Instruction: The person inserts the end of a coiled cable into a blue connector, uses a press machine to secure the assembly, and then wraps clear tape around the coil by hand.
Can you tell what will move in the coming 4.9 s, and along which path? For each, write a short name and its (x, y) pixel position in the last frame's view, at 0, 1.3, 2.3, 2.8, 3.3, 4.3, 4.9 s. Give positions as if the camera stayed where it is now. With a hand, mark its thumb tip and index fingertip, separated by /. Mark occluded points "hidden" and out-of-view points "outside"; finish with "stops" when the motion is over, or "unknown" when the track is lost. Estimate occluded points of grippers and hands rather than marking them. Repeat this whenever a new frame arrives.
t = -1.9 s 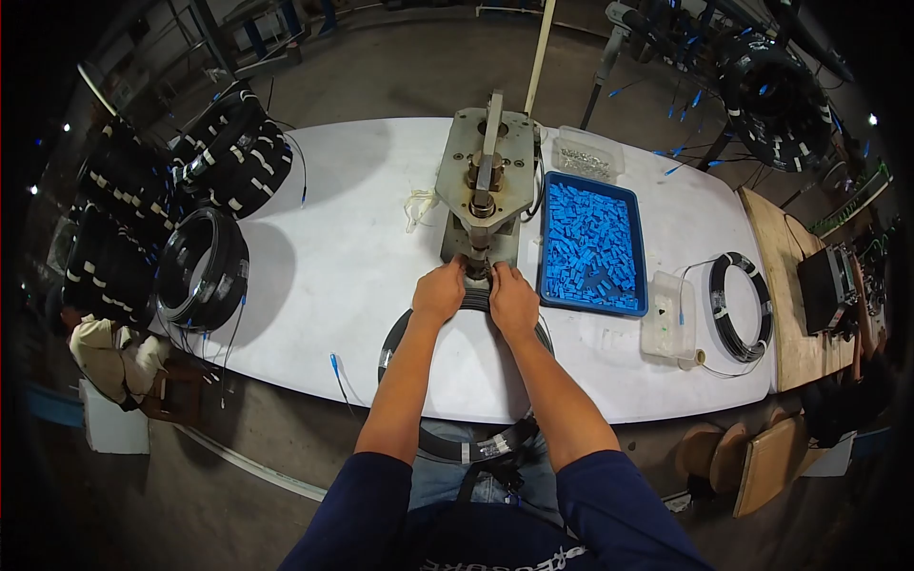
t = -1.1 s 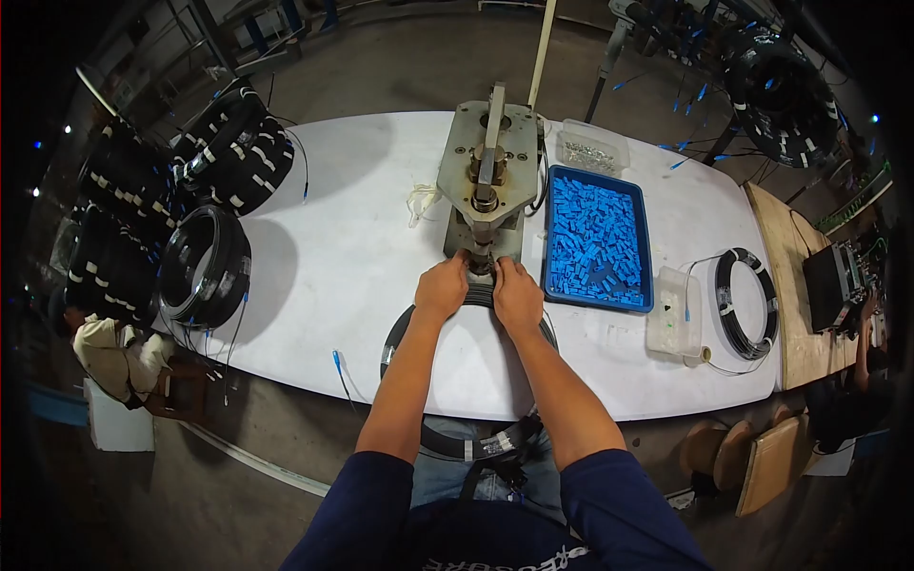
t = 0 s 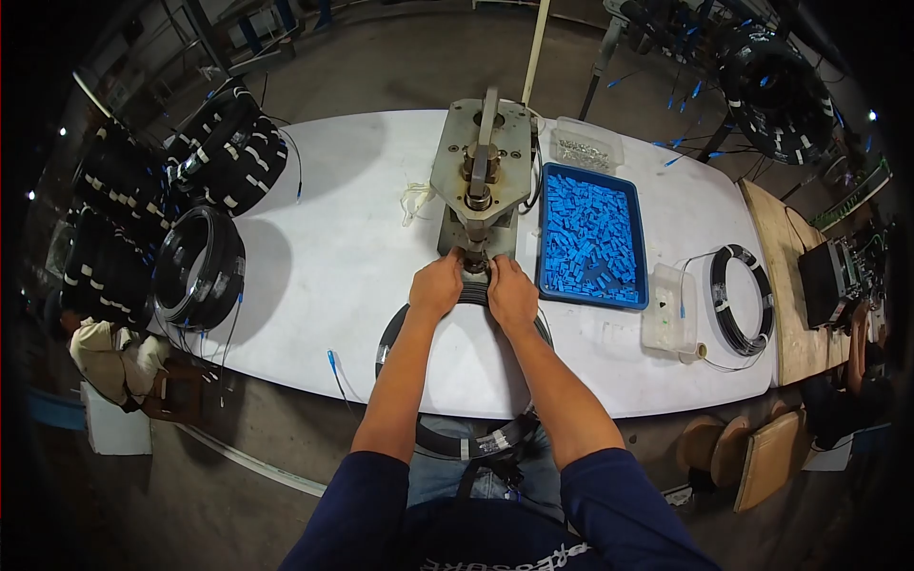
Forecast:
coiled black cable: (464, 371) (464, 372) (464, 372) (464, 371) (464, 373) (513, 402) (516, 402)
left hand: (458, 262)/(459, 253) (459, 261)/(455, 261) (460, 261)/(455, 262) (459, 260)/(455, 261) (460, 261)/(456, 260) (541, 304)/(541, 299) (576, 306)/(578, 293)
right hand: (493, 263)/(497, 266) (492, 265)/(496, 272) (491, 265)/(496, 271) (492, 264)/(496, 271) (492, 265)/(497, 273) (571, 323)/(569, 317) (578, 309)/(581, 305)

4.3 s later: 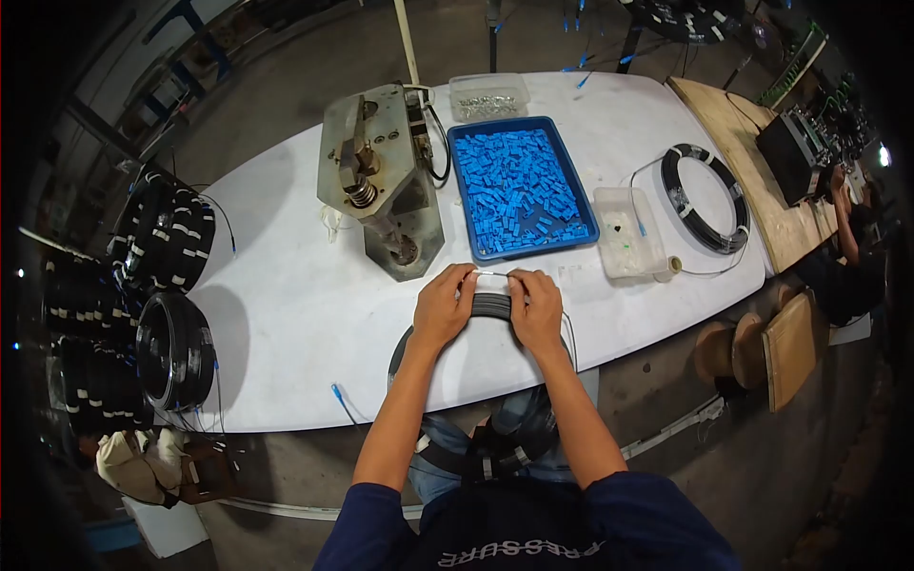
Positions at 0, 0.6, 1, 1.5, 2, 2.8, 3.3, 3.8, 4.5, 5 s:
coiled black cable: (480, 383) (483, 381) (483, 375) (481, 370) (480, 367) (481, 385) (475, 412) (476, 420) stops
blue connector housing: hidden hidden hidden hidden hidden (508, 261) (506, 313) (527, 402) (511, 426) (508, 427)
left hand: (473, 274)/(474, 269) (512, 263)/(512, 249) (501, 253)/(502, 254) (494, 252)/(490, 241) (491, 253)/(490, 242) (489, 273)/(493, 264) (474, 315)/(482, 314) (511, 414)/(511, 401) (505, 424)/(502, 419) (500, 422)/(498, 419)
right hand: (515, 283)/(511, 277) (518, 265)/(522, 260) (509, 262)/(515, 265) (513, 251)/(515, 241) (498, 241)/(503, 227) (513, 270)/(513, 258) (509, 321)/(504, 301) (531, 407)/(527, 387) (513, 433)/(519, 401) (510, 435)/(521, 400)

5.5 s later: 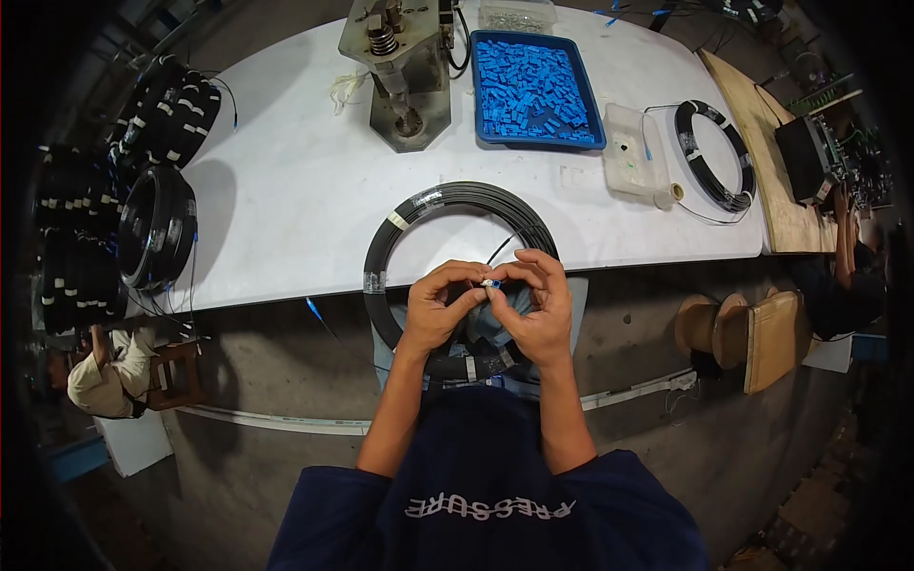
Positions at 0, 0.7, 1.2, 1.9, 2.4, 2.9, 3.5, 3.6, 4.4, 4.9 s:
left hand: (481, 292)/(482, 278) (476, 285)/(477, 276) (472, 286)/(475, 277) (475, 284)/(477, 274) (477, 281)/(481, 271) stops
right hand: (491, 293)/(516, 250) (484, 289)/(491, 276) (483, 290)/(486, 273) (485, 289)/(488, 273) (490, 285)/(491, 268) stops

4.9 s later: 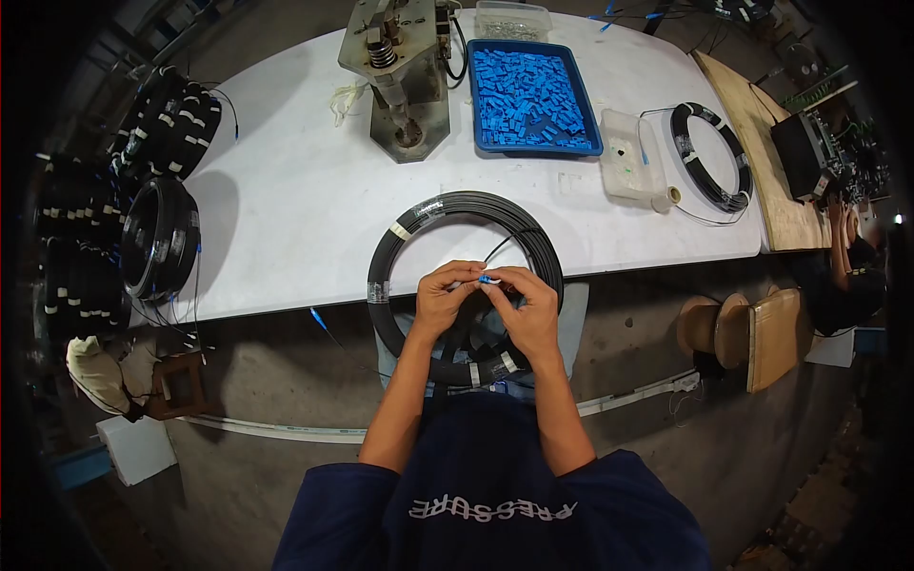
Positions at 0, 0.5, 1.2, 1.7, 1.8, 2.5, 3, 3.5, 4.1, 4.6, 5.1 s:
blue connector housing: (486, 280) (486, 255) (482, 231) (482, 230) (480, 227) (476, 208) (481, 234) (490, 243) (492, 243) (455, 233) (456, 242)
left hand: (477, 283)/(482, 275) (481, 265)/(483, 256) (486, 244)/(482, 233) (484, 240)/(481, 230) (483, 237)/(480, 228) (471, 227)/(467, 199) (484, 244)/(481, 220) (495, 256)/(495, 238) (499, 255)/(501, 241) (453, 237)/(458, 227) (444, 245)/(452, 237)
right hand: (487, 286)/(489, 271) (488, 277)/(498, 240) (486, 247)/(490, 232) (496, 240)/(498, 227) (495, 240)/(499, 225) (490, 237)/(487, 231) (492, 254)/(486, 247) (494, 263)/(489, 258) (495, 264)/(488, 257) (491, 272)/(501, 240) (486, 268)/(495, 250)

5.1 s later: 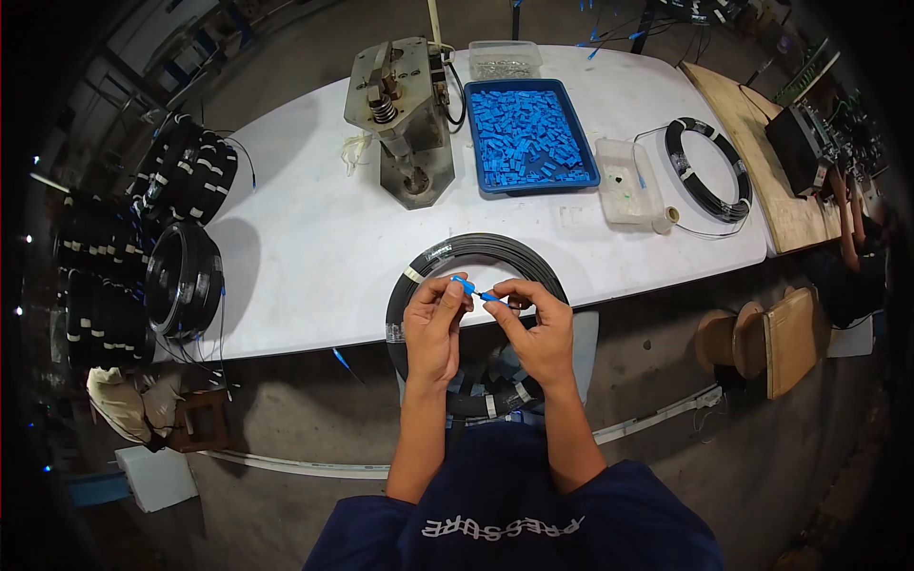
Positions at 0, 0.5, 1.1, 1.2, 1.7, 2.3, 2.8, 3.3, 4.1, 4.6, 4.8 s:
blue connector housing: (461, 284) (461, 288) (463, 285) (463, 285) (469, 290) (469, 292) (466, 292) (461, 306) (470, 312) (485, 293) (511, 267)
left hand: (450, 287)/(458, 279) (449, 288)/(458, 280) (455, 287)/(456, 274) (455, 288)/(455, 275) (463, 294)/(462, 279) (460, 295)/(459, 280) (458, 295)/(457, 277) (457, 311)/(459, 299) (470, 319)/(467, 308) (484, 300)/(484, 286) (511, 274)/(511, 256)
right hand: (489, 306)/(497, 289) (483, 304)/(487, 295) (484, 299)/(488, 293) (485, 299)/(489, 293) (488, 303)/(492, 294) (484, 303)/(486, 296) (486, 307)/(489, 295) (484, 317)/(486, 305) (488, 319)/(492, 310) (500, 307)/(504, 300) (528, 280)/(533, 270)

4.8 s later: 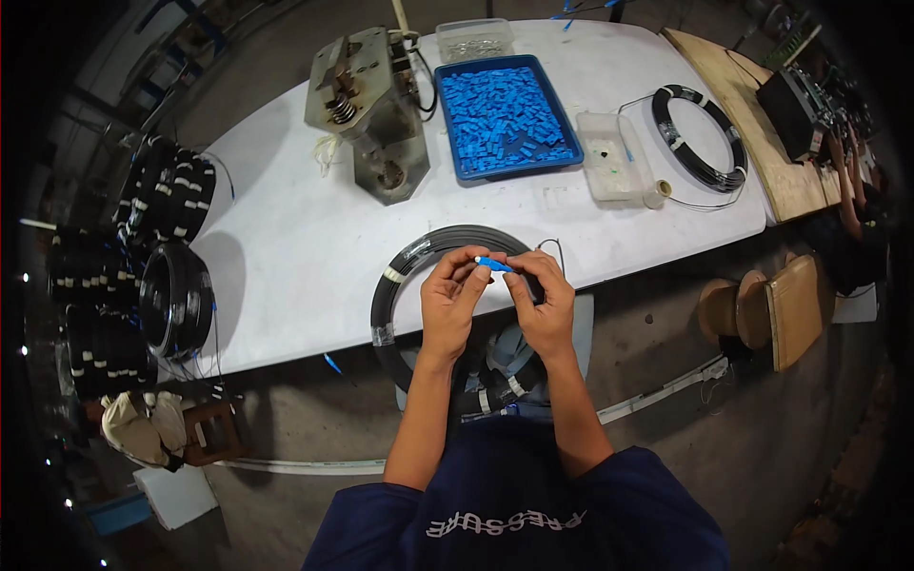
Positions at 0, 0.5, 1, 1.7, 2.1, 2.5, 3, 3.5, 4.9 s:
coiled black cable: (464, 320) (479, 311) (500, 281) (520, 246) (534, 228) (538, 225) (537, 223) (517, 248) (434, 348)
blue connector housing: (487, 263) (550, 229) (568, 194) (578, 189) (580, 187) (580, 183) (583, 180) (577, 179) (475, 253)
left hand: (487, 270)/(485, 251) (547, 231)/(547, 224) (569, 195)/(568, 190) (572, 183)/(573, 184) (576, 181)/(574, 183) (578, 178)/(574, 179) (581, 176)/(576, 177) (571, 177)/(571, 175) (468, 253)/(478, 255)
right hand: (506, 275)/(511, 263) (536, 251)/(551, 231) (556, 212)/(565, 203) (572, 207)/(580, 194) (629, 177)/(627, 165) (606, 178)/(605, 176) (598, 177)/(598, 175) (585, 210)/(588, 205) (511, 275)/(515, 265)

